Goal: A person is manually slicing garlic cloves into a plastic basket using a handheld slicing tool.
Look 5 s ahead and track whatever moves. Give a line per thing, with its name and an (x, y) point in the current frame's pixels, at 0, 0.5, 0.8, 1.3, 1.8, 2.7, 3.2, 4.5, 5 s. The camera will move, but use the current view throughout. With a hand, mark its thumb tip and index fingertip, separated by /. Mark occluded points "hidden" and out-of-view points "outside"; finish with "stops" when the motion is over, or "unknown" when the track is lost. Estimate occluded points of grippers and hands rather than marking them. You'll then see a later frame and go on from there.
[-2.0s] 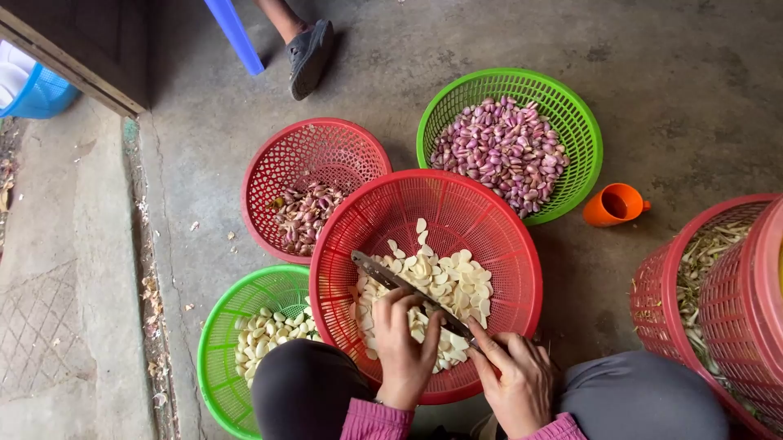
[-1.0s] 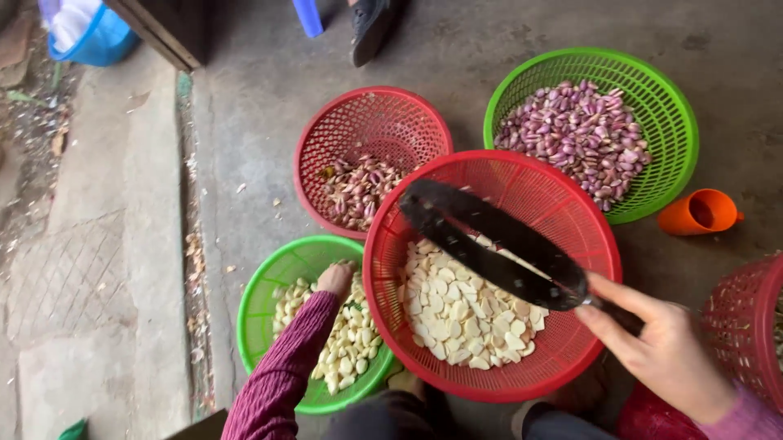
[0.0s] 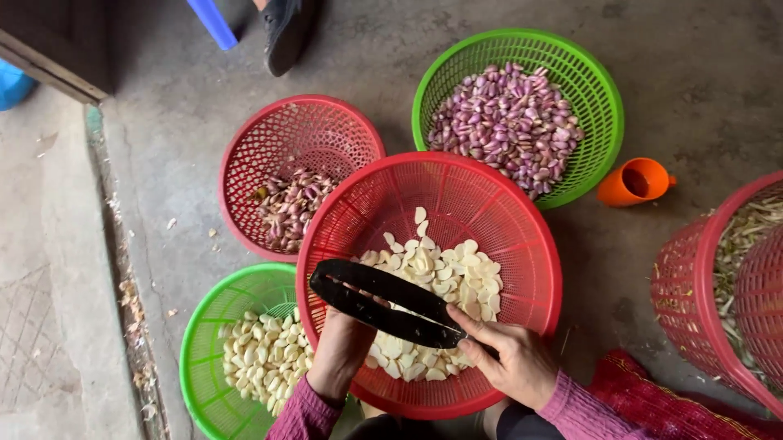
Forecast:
black handheld slicing knife: (394, 306) (404, 294) (400, 307) (405, 289) (415, 282) (380, 303) (385, 287) (407, 282) (406, 285)
left hand: (358, 295)/(361, 280) (390, 305)/(391, 296) (387, 310)/(380, 303) (383, 301)/(382, 286) (286, 297)/(289, 297) (354, 297)/(349, 289) (342, 291)/(361, 279) (281, 317)/(287, 318) (260, 315)/(255, 299)
right hand: (462, 345)/(451, 307) (466, 335)/(458, 299) (464, 340)/(455, 307) (466, 328)/(456, 296) (473, 327)/(468, 292) (442, 340)/(433, 306) (445, 328)/(438, 292) (465, 325)/(458, 289) (463, 329)/(456, 293)

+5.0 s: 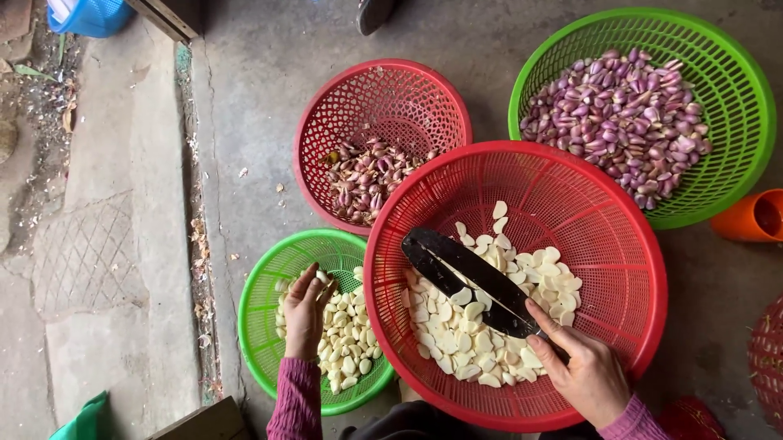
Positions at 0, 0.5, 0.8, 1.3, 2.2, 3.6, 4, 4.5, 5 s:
black handheld slicing knife: (476, 285) (474, 283) (447, 295) (451, 299) (458, 292) (446, 293) (446, 298) (450, 290) (462, 283)
peeled garlic clove: (322, 276) (367, 275) hidden hidden hidden hidden hidden hidden hidden
left hand: (320, 282)/(316, 264) (358, 282)/(357, 258) (422, 285)/(422, 272) (438, 296)/(438, 293) (436, 287)/(434, 289) (411, 278)/(417, 262) (423, 299)/(422, 286) (433, 296)/(432, 291) (436, 289)/(438, 302)
right hand: (533, 346)/(531, 306) (531, 349)/(530, 308) (512, 352)/(510, 312) (518, 350)/(514, 312) (522, 345)/(518, 309) (511, 346)/(508, 307) (511, 347)/(509, 310) (514, 344)/(510, 308) (521, 339)/(520, 301)

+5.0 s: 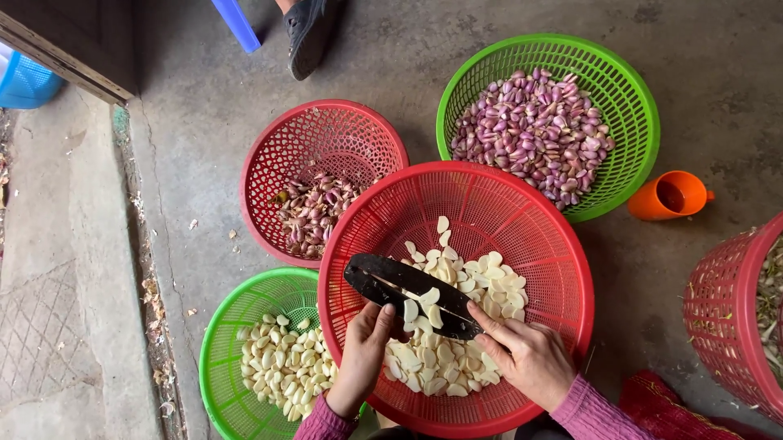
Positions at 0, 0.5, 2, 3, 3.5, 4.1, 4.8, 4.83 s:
black handheld slicing knife: (417, 298) (413, 300) (403, 313) (418, 299) (417, 305) (431, 290) stops
left hand: (391, 308)/(396, 320) (387, 304)/(397, 304) (383, 314)/(381, 307) (365, 298)/(387, 279) (382, 302)/(376, 312) (255, 319)/(251, 328) (268, 323)/(260, 340) (264, 326)/(261, 339)
right hand: (480, 342)/(473, 305) (480, 340)/(473, 308) (467, 352)/(462, 309) (477, 343)/(476, 300) (477, 347)/(475, 303) (490, 340)/(489, 296) (495, 338)/(496, 295) (494, 338)/(495, 295)

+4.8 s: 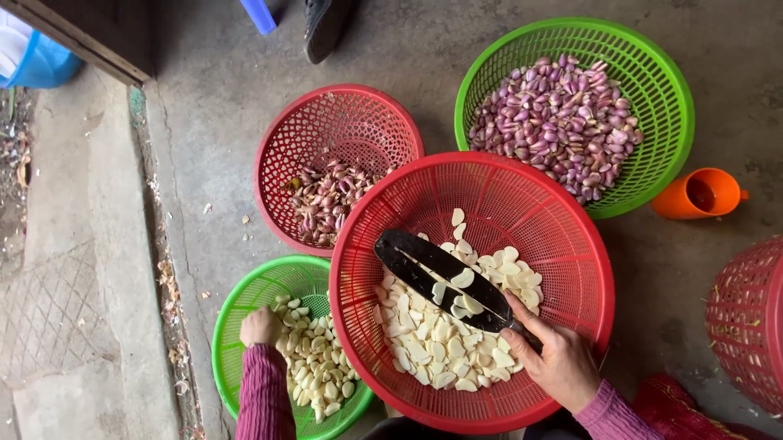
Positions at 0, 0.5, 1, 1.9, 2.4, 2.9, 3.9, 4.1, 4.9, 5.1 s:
black handheld slicing knife: (448, 282) (441, 287) (414, 307) (428, 292) (432, 296) (429, 301) (473, 257) (461, 253) (411, 309) (425, 290)
left hand: (276, 312)/(272, 324) (286, 309)/(289, 294) (383, 306)/(387, 300) (408, 314)/(407, 311) (375, 289)/(402, 277) (391, 295)/(395, 296) (314, 291)/(313, 284) (296, 295)/(295, 279) (393, 313)/(384, 300) (380, 291)/(396, 287)
right hand: (508, 338)/(511, 294) (501, 342)/(500, 299) (481, 353)/(478, 308) (490, 342)/(489, 297) (493, 342)/(493, 298) (491, 346)/(490, 302) (543, 298)/(512, 265) (519, 306)/(518, 266) (483, 347)/(474, 304) (489, 337)/(484, 295)

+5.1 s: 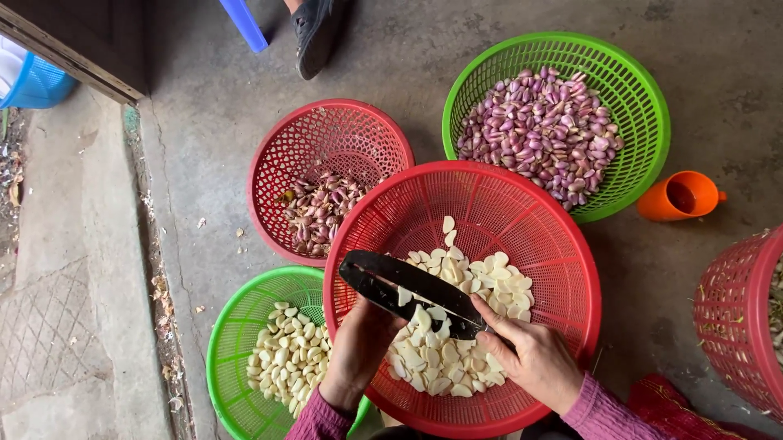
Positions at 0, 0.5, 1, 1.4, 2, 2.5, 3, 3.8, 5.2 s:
black handheld slicing knife: (417, 296) (417, 303) (446, 258) (454, 248) (419, 296) (406, 307) (407, 301) (417, 298) (443, 247)
peeled garlic clove: hidden hidden hidden hidden (275, 297) (331, 307) (393, 318) hidden hidden
left hand: (373, 297)/(388, 293) (382, 299)/(382, 290) (343, 298)/(344, 287) (275, 318)/(279, 306) (276, 307)/(273, 294) (372, 304)/(372, 285) (386, 318)/(385, 311) (385, 304)/(393, 308) (298, 319)/(306, 307)
right hand: (482, 340)/(475, 298) (480, 342)/(474, 302) (519, 305)/(495, 276) (508, 301)/(505, 261) (476, 348)/(473, 304) (467, 352)/(457, 315) (467, 346)/(462, 299) (474, 342)/(471, 299) (498, 307)/(502, 276)

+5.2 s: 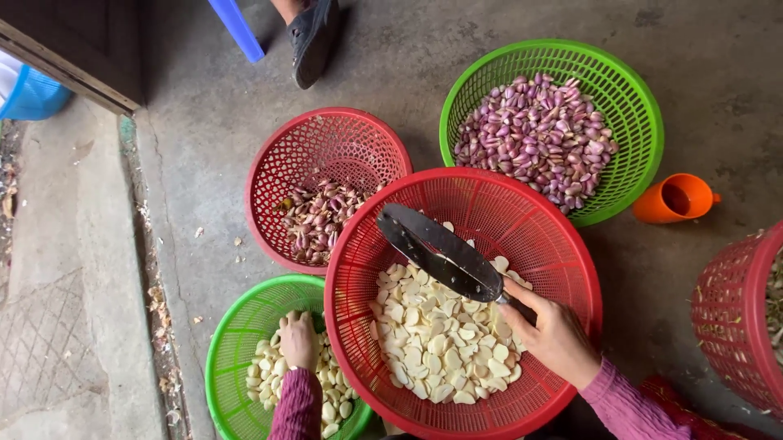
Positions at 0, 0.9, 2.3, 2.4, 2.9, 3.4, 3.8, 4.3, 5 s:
black handheld slicing knife: (444, 254) (403, 315) (414, 303) (412, 312) (436, 276) (443, 265) (416, 300) (400, 312) (403, 317)
peeled garlic clove: hidden hidden hidden hidden hidden hidden (292, 304) (385, 308) hidden
left hand: (299, 329)/(307, 316) (362, 314)/(361, 294) (382, 308)/(389, 308) (377, 304)/(385, 300) (330, 297)/(328, 288) (304, 328)/(312, 321) (297, 316)/(288, 297) (380, 316)/(378, 300) (386, 315)/(389, 305)
right hand: (500, 313)/(503, 282) (473, 356)/(467, 308) (477, 348)/(474, 303) (476, 352)/(471, 307) (509, 315)/(495, 286) (498, 315)/(497, 274) (476, 353)/(470, 307) stops

